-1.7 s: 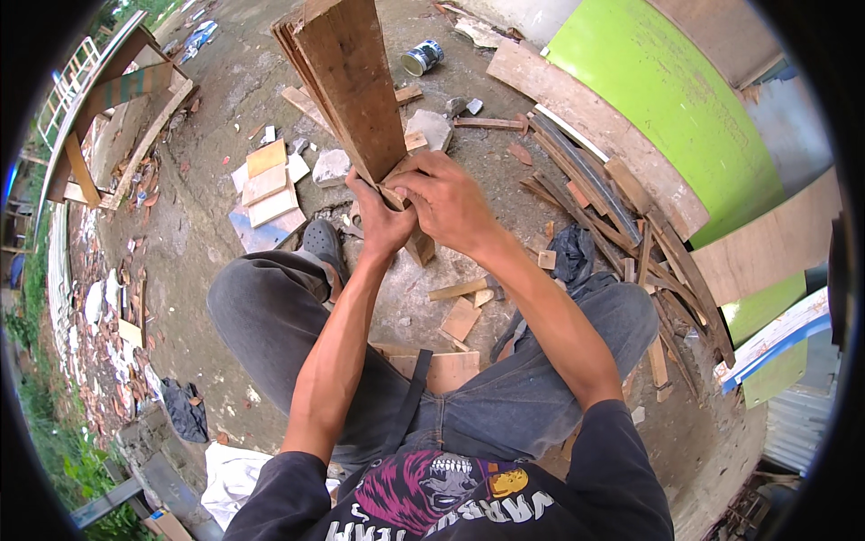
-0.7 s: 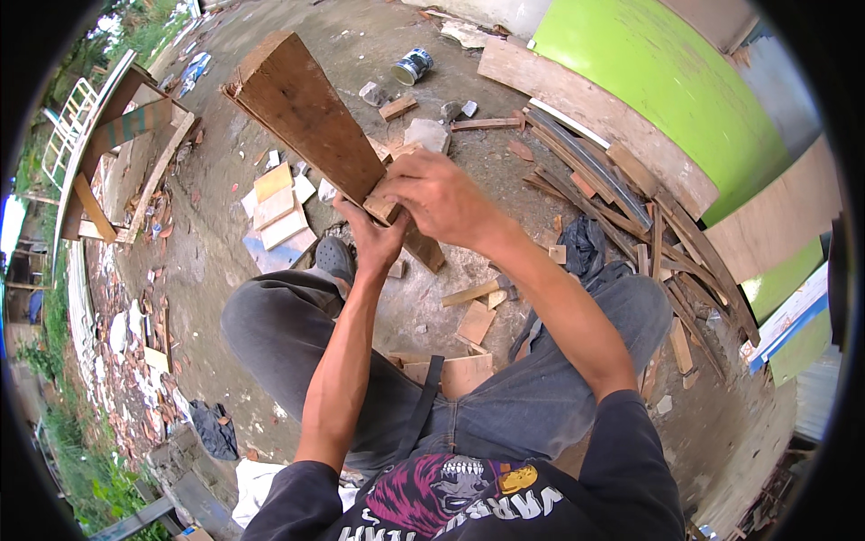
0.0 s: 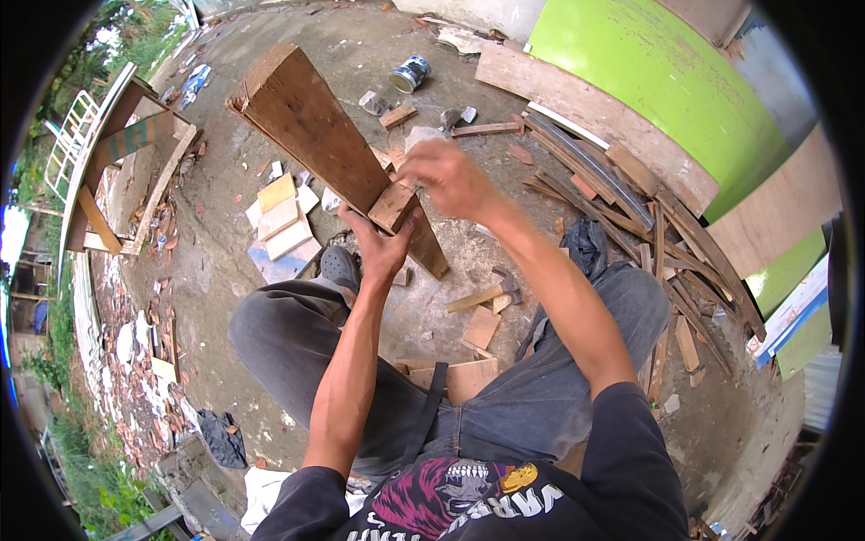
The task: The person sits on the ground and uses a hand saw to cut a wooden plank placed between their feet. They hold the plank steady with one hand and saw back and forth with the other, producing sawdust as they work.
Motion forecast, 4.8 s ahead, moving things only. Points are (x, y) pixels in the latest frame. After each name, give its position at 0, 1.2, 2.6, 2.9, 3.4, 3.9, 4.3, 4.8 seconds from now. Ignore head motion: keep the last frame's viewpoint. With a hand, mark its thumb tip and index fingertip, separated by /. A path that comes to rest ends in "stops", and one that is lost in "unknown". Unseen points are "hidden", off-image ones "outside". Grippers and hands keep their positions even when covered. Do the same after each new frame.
long wooden plank: (354, 173) (382, 168) (309, 209) (294, 255) (290, 242) (302, 201) (446, 148) (525, 190)
short square wooden beam: (409, 230) (425, 226) (469, 215) (425, 189) (327, 143) stops
left hand: (414, 212)/(357, 191) (444, 220)/(383, 182) (310, 228)/(328, 222) (276, 268)/(307, 257) (275, 256)/(312, 247) (289, 226)/(316, 219) (408, 177)/(421, 187) (498, 180)/(480, 203)
right hand: (418, 174)/(401, 176) (432, 264)/(453, 185) (448, 244)/(470, 202) (397, 202)/(411, 141) (297, 137)/(304, 101) (503, 243)/(509, 224) (484, 214)/(490, 188) (584, 192)/(554, 161)

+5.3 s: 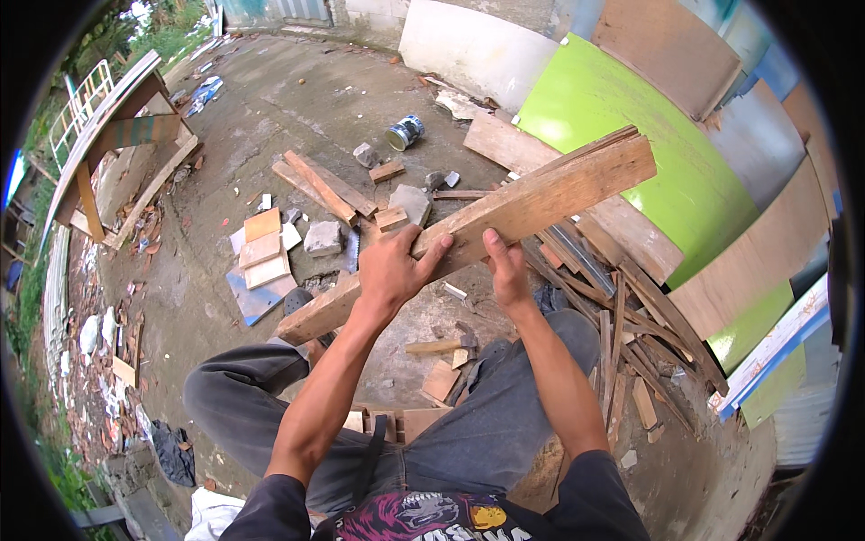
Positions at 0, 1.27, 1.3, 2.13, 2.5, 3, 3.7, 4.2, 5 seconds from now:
long wooden plank: (466, 237) (543, 265) (543, 265) (533, 242) (528, 241) (534, 240) (554, 252) (554, 252) (547, 236)
chunky grey stone block: (323, 238) (332, 242) (332, 242) (390, 298) (384, 302) (354, 311) stops
flat grey stone slab: (409, 207) (409, 207) (409, 207) (409, 207) (409, 207) (409, 207) (409, 207) (408, 209) (421, 258)
small wooden block: (391, 218) (391, 218) (391, 218) (391, 218) (391, 218) (391, 218) (383, 186) (410, 181) (410, 181)
left hand: (449, 241)/(420, 246) (329, 264)/(332, 225) (330, 263)/(333, 226) (393, 321)/(383, 286) (386, 325)/(381, 288) (391, 296)/(368, 268) (392, 187)/(366, 185) (425, 241)/(393, 210) (418, 286)/(402, 282)
right hand: (486, 232)/(487, 210) (530, 234)/(554, 235) (530, 234)/(555, 234) (507, 228)/(531, 216) (501, 232)/(517, 219) (502, 232)/(517, 218) (523, 233)/(549, 233) (525, 232)/(548, 233) (532, 213)/(551, 214)

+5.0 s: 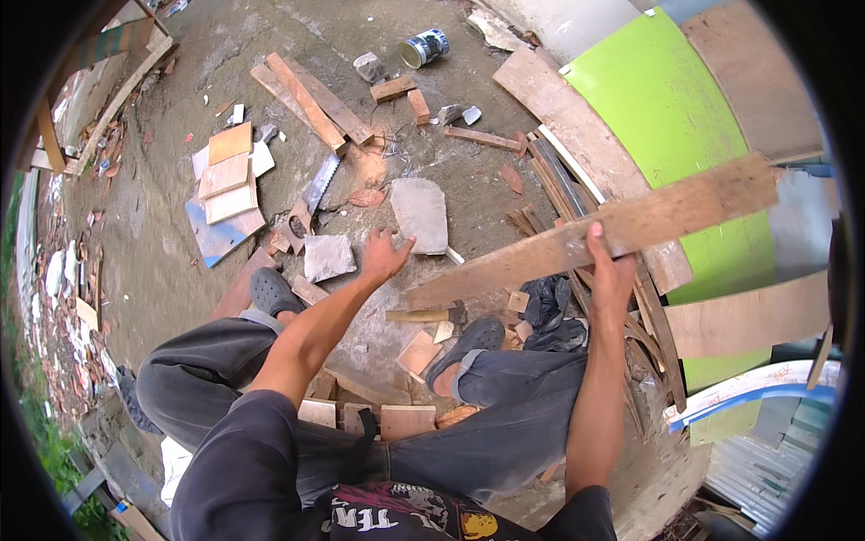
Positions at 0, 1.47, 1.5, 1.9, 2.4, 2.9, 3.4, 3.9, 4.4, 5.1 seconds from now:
long wooden plank: (588, 241) (357, 248) (354, 249) (353, 252) (355, 258) (363, 273) (354, 239) (340, 242) (354, 244) (354, 244)
hand saw with wooden handle: (312, 195) (312, 195) (312, 195) (312, 195) (314, 197) (308, 179) (282, 232) (290, 280) (317, 271) (431, 264)
left hand: (411, 241)/(392, 230) (337, 269)/(327, 240) (339, 269)/(328, 240) (322, 228)/(306, 216) (321, 220)/(296, 210) (313, 202)/(287, 186) (292, 225)/(279, 244) (295, 305)/(301, 312) (317, 301)/(337, 306) (431, 299)/(461, 309)
right hand: (591, 224)/(604, 222) (450, 305)/(460, 309) (449, 305)/(459, 307) (434, 284)/(453, 278) (428, 255)/(441, 252) (425, 272)/(433, 275) (411, 241)/(432, 224) (395, 250)/(412, 236) (346, 296)/(335, 312) (468, 322)/(460, 324)

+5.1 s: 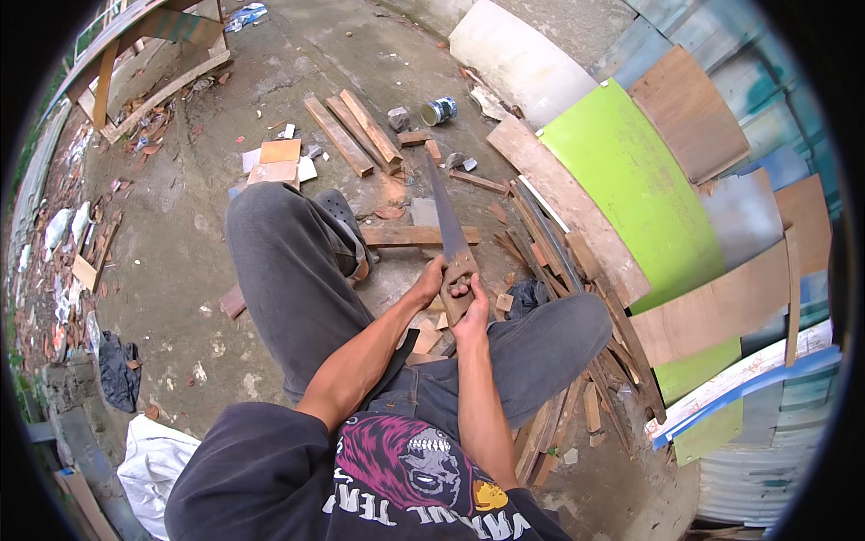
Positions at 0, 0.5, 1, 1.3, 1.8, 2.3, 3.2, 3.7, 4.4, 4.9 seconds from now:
hand saw with wooden handle: (450, 233) (450, 252) (446, 254) (450, 258) (431, 250) (428, 247) (417, 240) (415, 245) (420, 239) (422, 239)
left hand: (448, 261)/(468, 272) (426, 271)/(429, 282) (406, 275)/(402, 281) (412, 279)/(405, 285) (387, 257)/(376, 240) (376, 263)/(380, 234) (393, 241)/(377, 240) (394, 236)/(380, 236) (391, 232)/(378, 238) (389, 230)/(379, 237)
right hand: (476, 273)/(469, 276) (461, 273)/(458, 284) (455, 262)/(450, 274) (456, 265)/(450, 274) (435, 270)/(432, 287) (434, 288)/(433, 294) (424, 282)/(424, 297) (416, 290)/(420, 285) (423, 288)/(424, 282) (432, 285)/(433, 279)

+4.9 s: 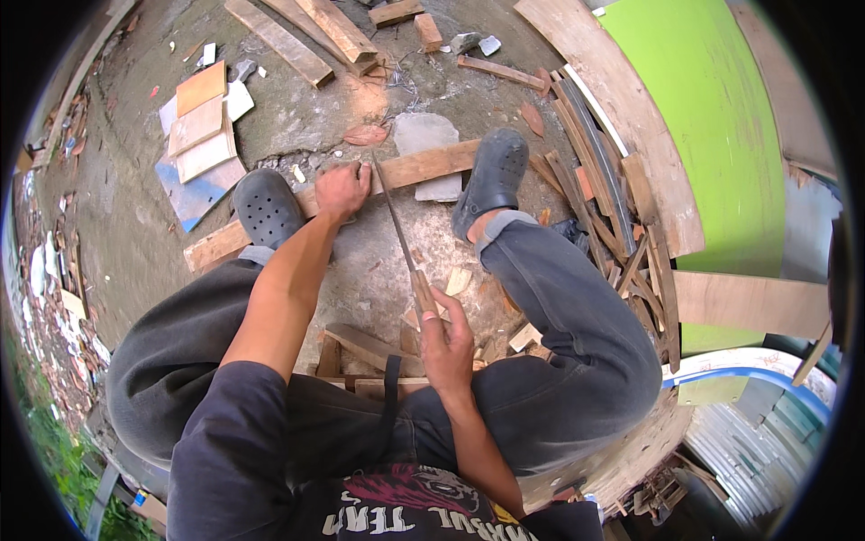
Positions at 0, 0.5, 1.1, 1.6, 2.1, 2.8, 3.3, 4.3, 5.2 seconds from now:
hand saw with wooden handle: (406, 250) (405, 246) (405, 236) (405, 238) (392, 237) (390, 252) (387, 241) (386, 227) (381, 226)
right hand: (429, 314)/(431, 292) (429, 317)/(432, 290) (423, 305)/(430, 279) (427, 308)/(432, 281) (408, 300)/(415, 274) (394, 316)/(405, 284) (389, 304)/(395, 283) (397, 270)/(405, 247) (394, 281)/(405, 258)

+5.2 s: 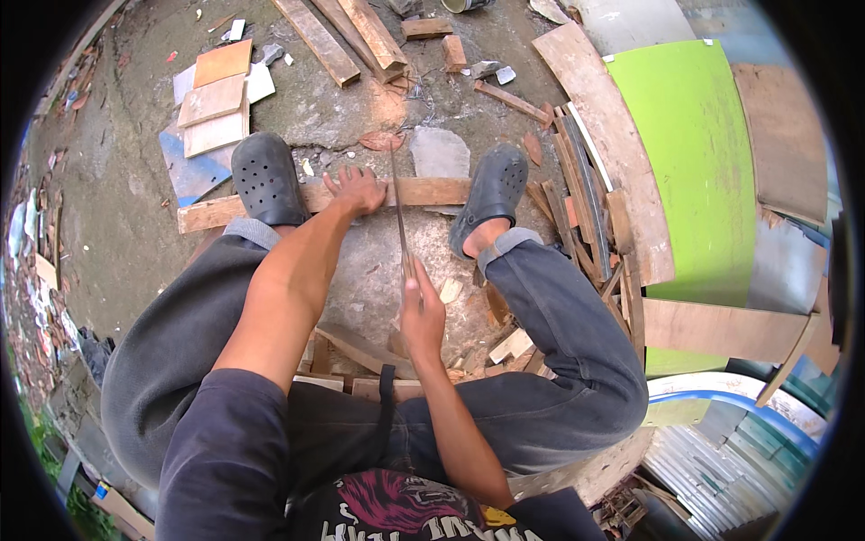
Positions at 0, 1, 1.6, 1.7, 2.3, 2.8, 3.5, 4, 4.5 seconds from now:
hand saw with wooden handle: (401, 230) (402, 192) (400, 187) (395, 190) (401, 230) (399, 205) (398, 214) (403, 188) (402, 186)
left hand: (385, 181)/(365, 173) (388, 186)/(370, 176) (382, 183)/(368, 168) (375, 189)/(363, 164) (364, 232)/(350, 173) (372, 234)/(353, 176) (372, 235)/(354, 176) unknown
right hand: (409, 284)/(418, 263) (409, 255)/(415, 239) (404, 229)/(412, 211) (403, 227)/(408, 209) (412, 267)/(411, 254) (410, 253)/(415, 242) (408, 261)/(414, 252) (410, 245)/(413, 239) (405, 239)/(409, 235)

